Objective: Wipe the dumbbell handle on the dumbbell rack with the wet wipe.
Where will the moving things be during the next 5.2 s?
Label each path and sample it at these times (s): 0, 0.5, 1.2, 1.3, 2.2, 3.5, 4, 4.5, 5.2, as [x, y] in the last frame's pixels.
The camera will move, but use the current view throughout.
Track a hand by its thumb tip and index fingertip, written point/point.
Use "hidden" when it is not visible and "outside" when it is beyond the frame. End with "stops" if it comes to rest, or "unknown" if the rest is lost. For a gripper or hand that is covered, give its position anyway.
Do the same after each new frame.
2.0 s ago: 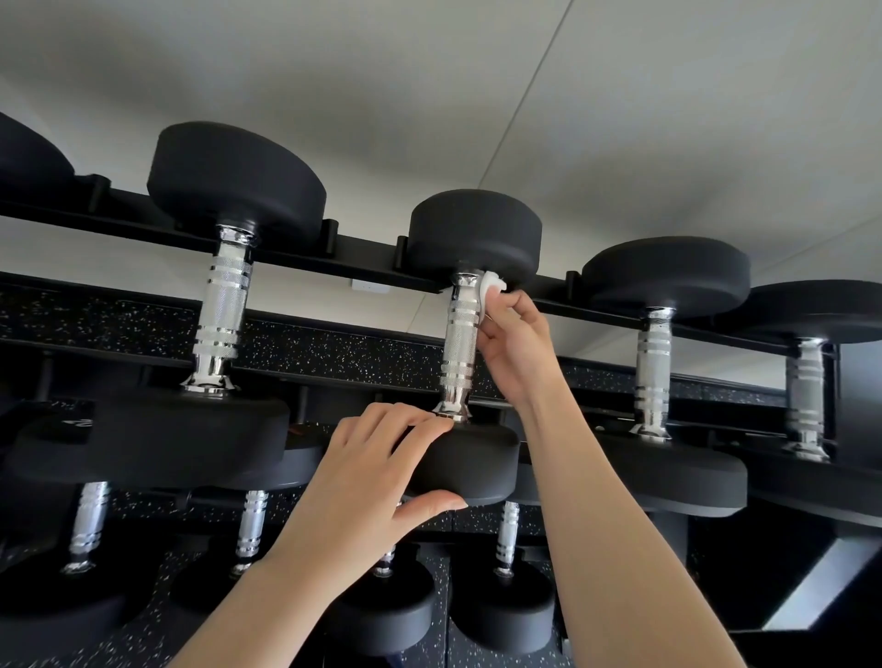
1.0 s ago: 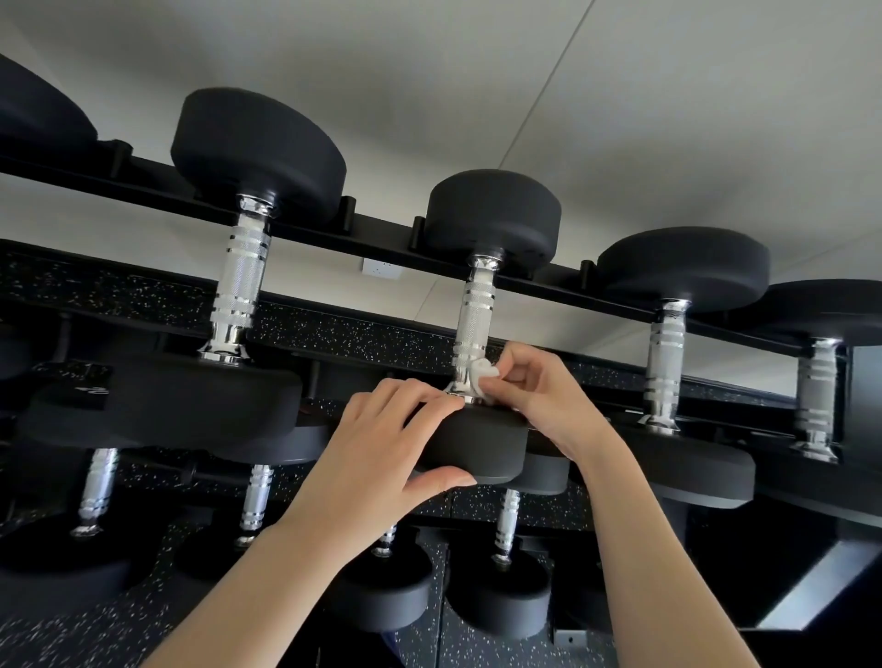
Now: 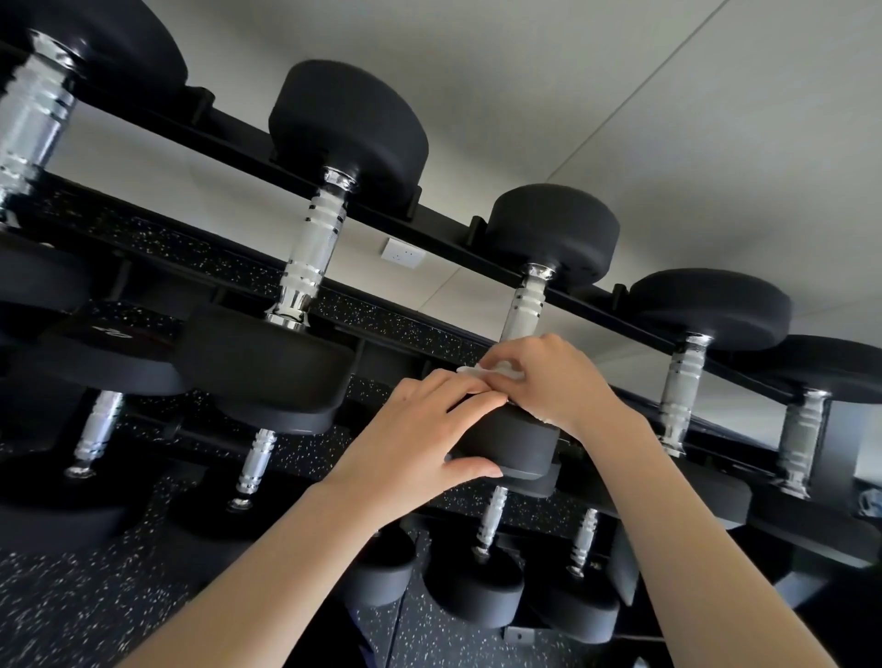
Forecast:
white wet wipe: [489, 372] [507, 321] [536, 282] [541, 293] [798, 447] [674, 400] [685, 442] [698, 406] [710, 357]
left hand: [500, 463]/[500, 393] [498, 460]/[499, 393] [497, 461]/[500, 395] [497, 460]/[500, 395] [715, 530]/[680, 456] [737, 530]/[704, 467] stops
right hand: [474, 367]/[475, 362] [493, 312]/[494, 302] [536, 297]/[551, 297] [537, 308]/[551, 312] [805, 454]/[798, 457] [681, 405]/[687, 402] [686, 440]/[695, 441] [699, 404]/[709, 402] [706, 361]/[712, 360]

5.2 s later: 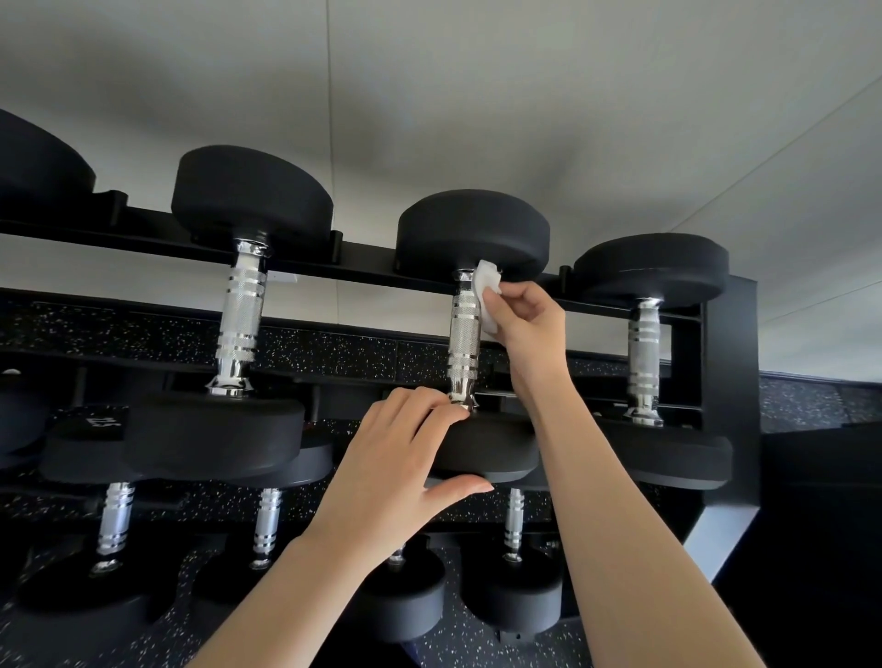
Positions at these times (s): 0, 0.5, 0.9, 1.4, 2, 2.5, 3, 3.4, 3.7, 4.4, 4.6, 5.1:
white wet wipe: [487, 291] [496, 297] [496, 317] [487, 379] [446, 374] [433, 376] [443, 366] [445, 321] [447, 291] [479, 306] [491, 326] [736, 370]
left hand: [491, 476]/[460, 413] [491, 476]/[460, 415] [491, 478]/[461, 414] [490, 476]/[459, 413] [465, 480]/[454, 407] [461, 479]/[452, 407] [459, 474]/[451, 404] [459, 473]/[450, 405] [457, 475]/[452, 404] [456, 474]/[452, 405] [466, 478]/[454, 407] [656, 486]/[621, 427]
right hand: [485, 296]/[489, 293] [483, 308]/[498, 307] [479, 334]/[477, 316] [481, 402]/[489, 394] [460, 395]/[446, 377] [435, 387]/[429, 371] [433, 371]/[435, 350] [435, 333]/[438, 307] [436, 296]/[444, 277] [481, 317]/[487, 314] [498, 337]/[503, 338] [745, 381]/[748, 385]

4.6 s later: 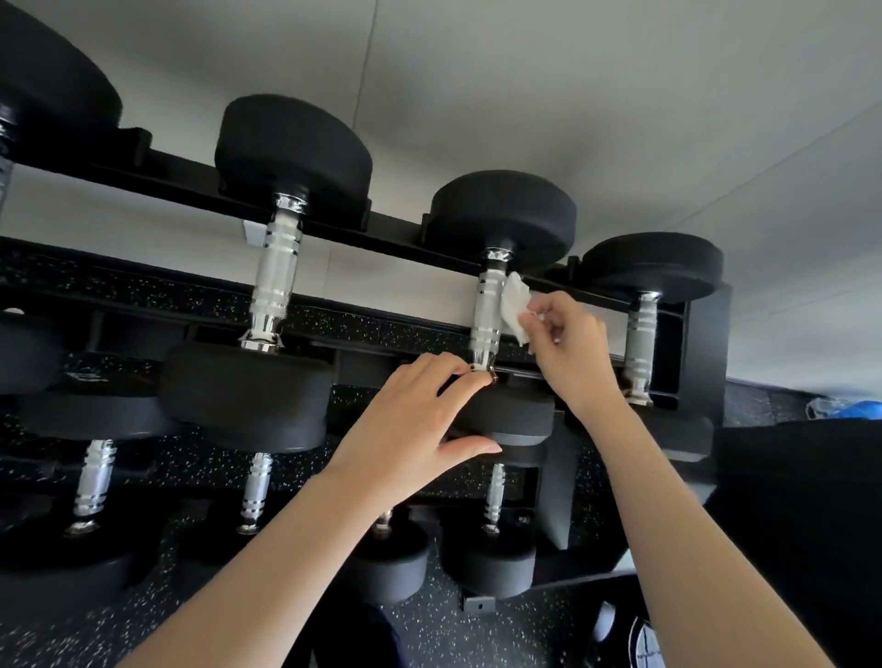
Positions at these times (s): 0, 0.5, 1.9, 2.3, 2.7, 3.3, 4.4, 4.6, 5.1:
white wet wipe: [515, 304] [724, 359] [650, 304] [646, 301] [634, 371] [652, 390] [659, 309] [660, 307] [644, 321]
left hand: [498, 439]/[483, 376] [661, 452]/[628, 403] [684, 455]/[660, 405] stops
right hand: [522, 314]/[525, 317] [731, 369]/[732, 372] [657, 314]/[655, 301] [656, 309]/[652, 303] [642, 378]/[644, 374] [652, 399]/[667, 396] [660, 317]/[656, 317] [651, 314]/[657, 315] [638, 332]/[621, 318]

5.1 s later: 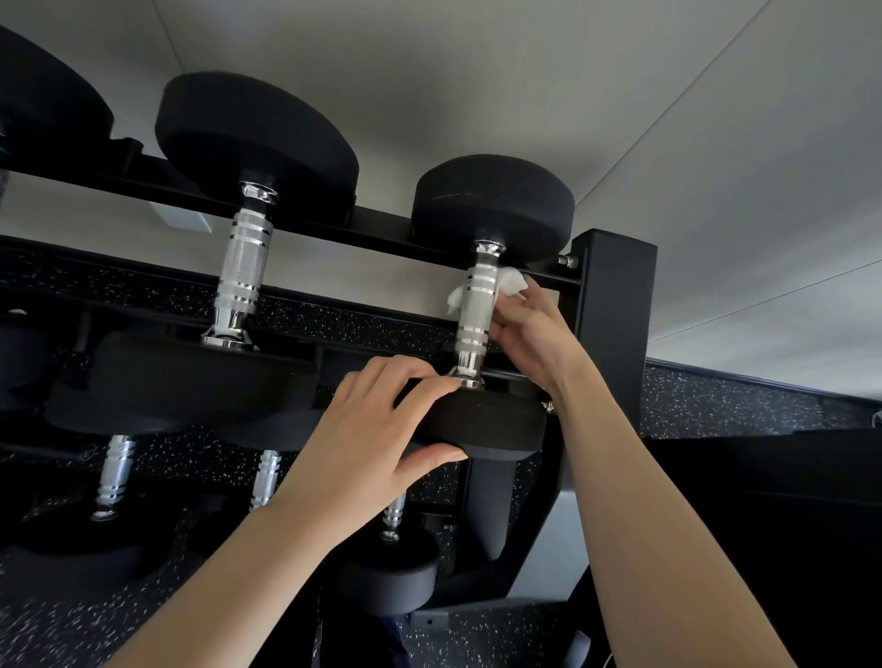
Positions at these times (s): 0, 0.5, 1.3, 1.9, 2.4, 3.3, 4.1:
white wet wipe: [504, 284] [500, 338] [492, 357] [449, 361] [447, 349] [459, 258] [523, 315]
left hand: [462, 444]/[451, 380] [461, 444]/[451, 380] [460, 443]/[451, 379] [452, 448]/[444, 380] [448, 445]/[441, 383] [447, 444]/[440, 379] [441, 463]/[438, 378]
right hand: [489, 297]/[482, 281] [483, 355]/[485, 341] [484, 379]/[487, 363] [454, 374]/[447, 362] [437, 355]/[443, 341] [456, 259]/[466, 244] [522, 317]/[540, 312]

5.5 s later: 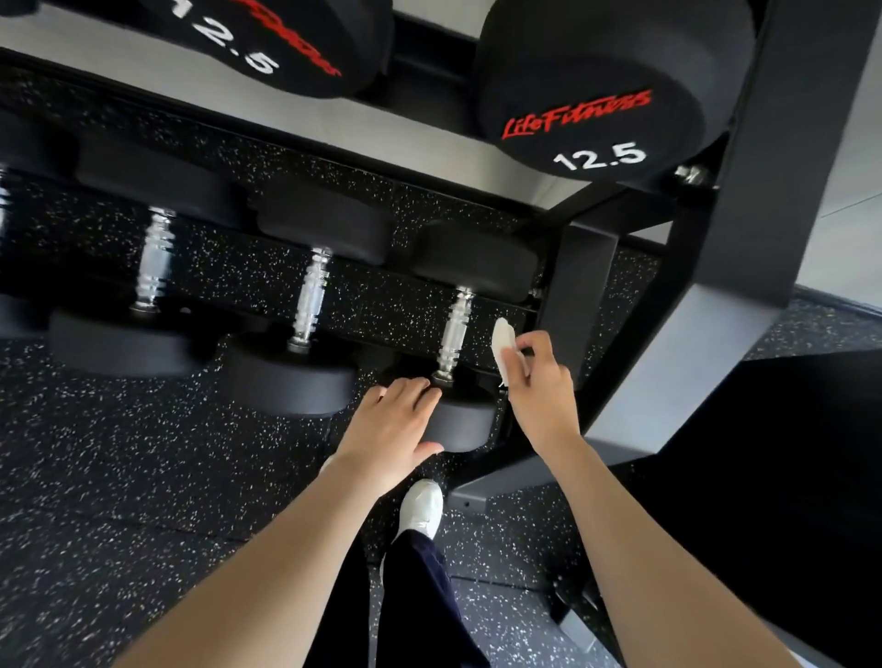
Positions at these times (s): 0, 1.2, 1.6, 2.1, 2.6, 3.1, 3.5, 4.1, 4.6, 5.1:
white wet wipe: [504, 347] [464, 301] [444, 365] [458, 354] [473, 303] [479, 302] [476, 303] [466, 340] [454, 365] [439, 363]
right hand: [507, 349]/[513, 349] [473, 312]/[468, 302] [456, 372]/[448, 368] [458, 360]/[461, 355] [470, 310]/[475, 304] [470, 312]/[474, 304] [471, 303]/[475, 305] [461, 347]/[468, 343] [451, 372]/[456, 368] [444, 372]/[441, 367]

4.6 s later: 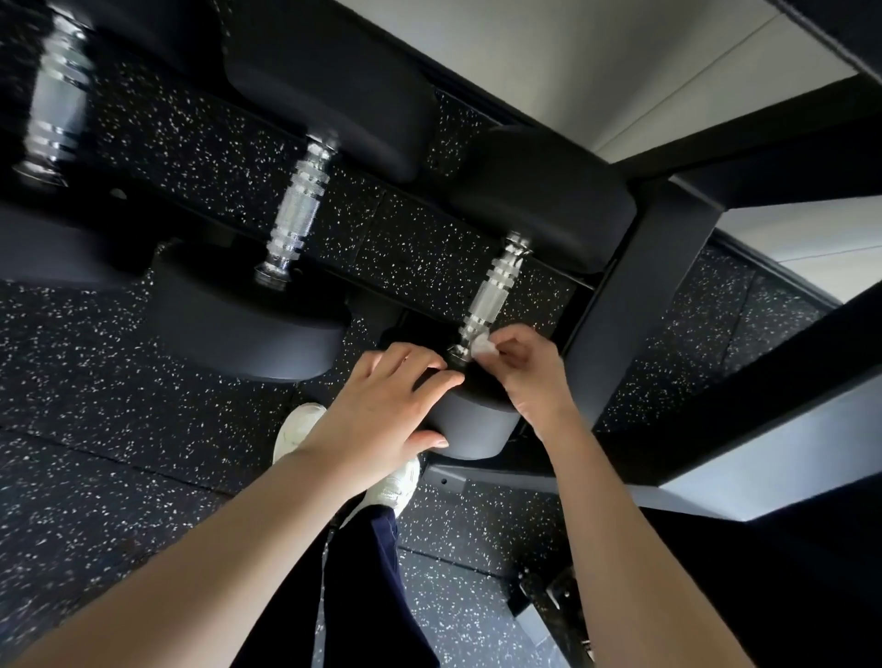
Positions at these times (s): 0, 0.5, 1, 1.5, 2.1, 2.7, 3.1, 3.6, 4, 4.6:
white wet wipe: [482, 343] [462, 336] [452, 332] [447, 329] [486, 252] [495, 269] [508, 298] [356, 230] [318, 161] [271, 233]
left hand: [439, 444]/[451, 375] [440, 445]/[451, 374] [431, 447]/[429, 364] [432, 448]/[428, 364] [438, 428]/[439, 348] [431, 444]/[429, 362] [399, 428]/[384, 353] [231, 362]/[210, 279] [232, 366]/[219, 282] [230, 361]/[218, 279]
right hand: [475, 351]/[484, 349] [466, 349]/[463, 342] [450, 338]/[447, 333] [443, 334]/[441, 325] [481, 252]/[486, 247] [493, 274]/[506, 269] [513, 290]/[522, 286] [363, 234]/[363, 224] [323, 167]/[329, 156] [280, 242]/[277, 235]

